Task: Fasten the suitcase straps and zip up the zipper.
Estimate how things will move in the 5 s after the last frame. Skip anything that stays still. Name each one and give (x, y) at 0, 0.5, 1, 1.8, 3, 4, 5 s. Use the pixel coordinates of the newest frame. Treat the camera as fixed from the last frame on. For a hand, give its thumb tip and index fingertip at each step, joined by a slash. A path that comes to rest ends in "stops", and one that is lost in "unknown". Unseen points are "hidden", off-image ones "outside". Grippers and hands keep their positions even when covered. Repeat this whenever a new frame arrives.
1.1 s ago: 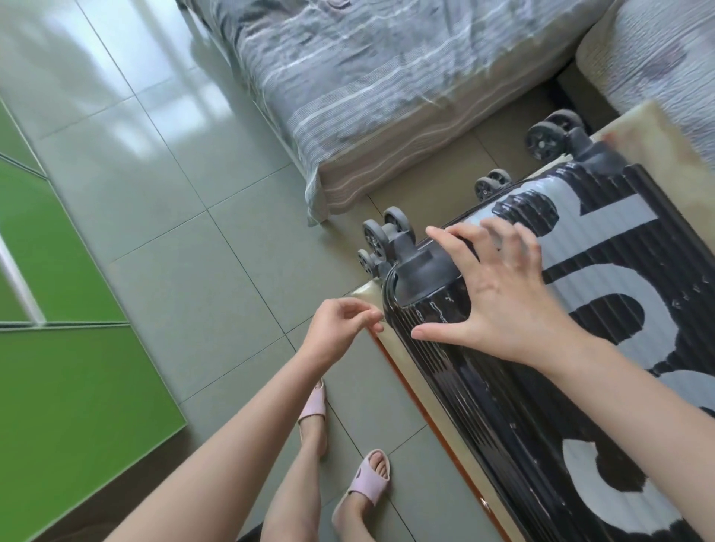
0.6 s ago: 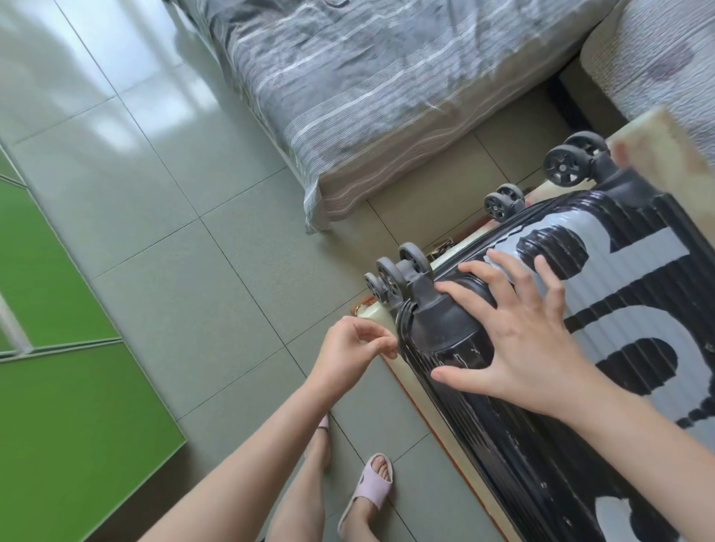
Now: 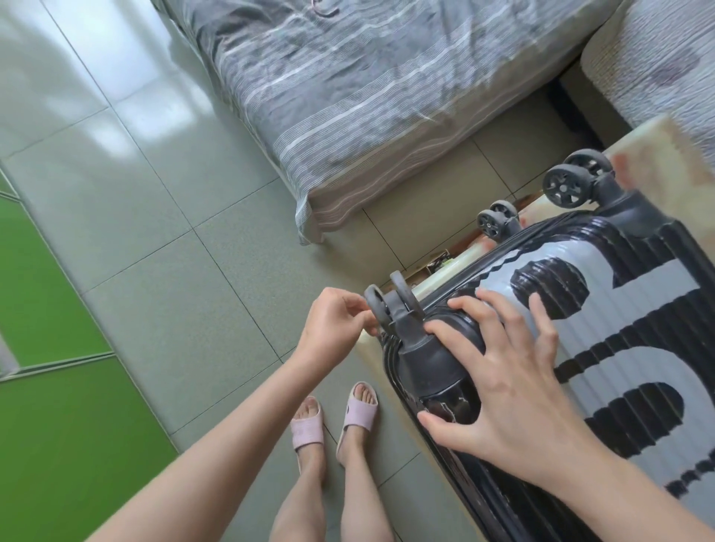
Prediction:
black wheeled suitcase with white lettering: (575, 386) (574, 364) (585, 358) (586, 357) (581, 344) (584, 337) (625, 295)
small metal zipper pull: (378, 332) hidden hidden hidden (442, 271) (516, 224) (552, 213)
left hand: (370, 316)/(381, 331) (368, 316)/(380, 318) (356, 326)/(369, 328) (398, 301)/(391, 306) (442, 267)/(428, 278) (518, 215)/(510, 229) (536, 212)/(537, 214)
right hand: (418, 417)/(431, 335) (484, 335)/(486, 257) (489, 324)/(486, 262) (490, 336)/(495, 277) (489, 334)/(498, 278) (630, 230)/(645, 174) (652, 217)/(682, 149)

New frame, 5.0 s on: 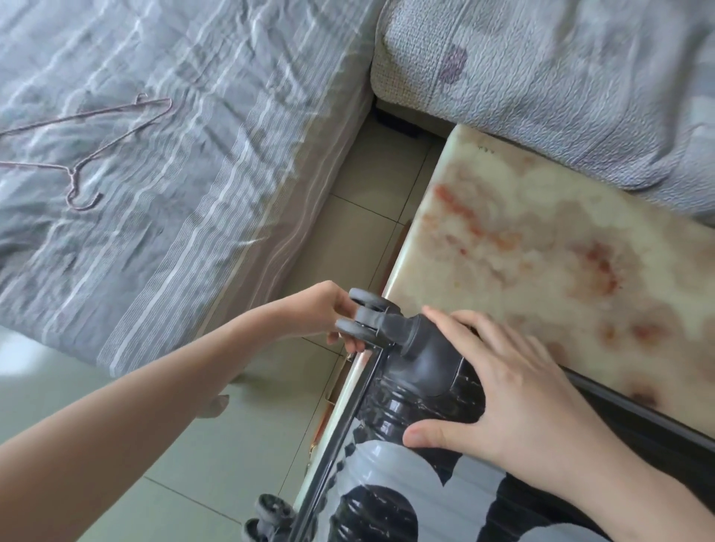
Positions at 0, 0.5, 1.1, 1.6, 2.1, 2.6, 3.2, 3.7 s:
black wheeled suitcase with white lettering: (469, 469) (500, 461) (536, 461) (539, 469) (545, 477) (566, 482) (606, 509) outside
small metal zipper pull: (387, 326) (401, 308) (433, 304) (457, 309) (449, 297) (457, 316) hidden hidden
left hand: (368, 339)/(372, 338) (410, 293)/(395, 306) (442, 294)/(429, 302) (471, 301)/(455, 307) (461, 286)/(448, 299) (526, 342)/(470, 336) (521, 339)/(487, 331) (531, 476)/(551, 341)
right hand: (404, 456)/(423, 287) (400, 436)/(422, 301) (516, 433)/(546, 297) (546, 309)/(521, 297) (436, 309)/(443, 315) (456, 317)/(470, 318) (513, 293)/(501, 276) (567, 521)/(620, 364)

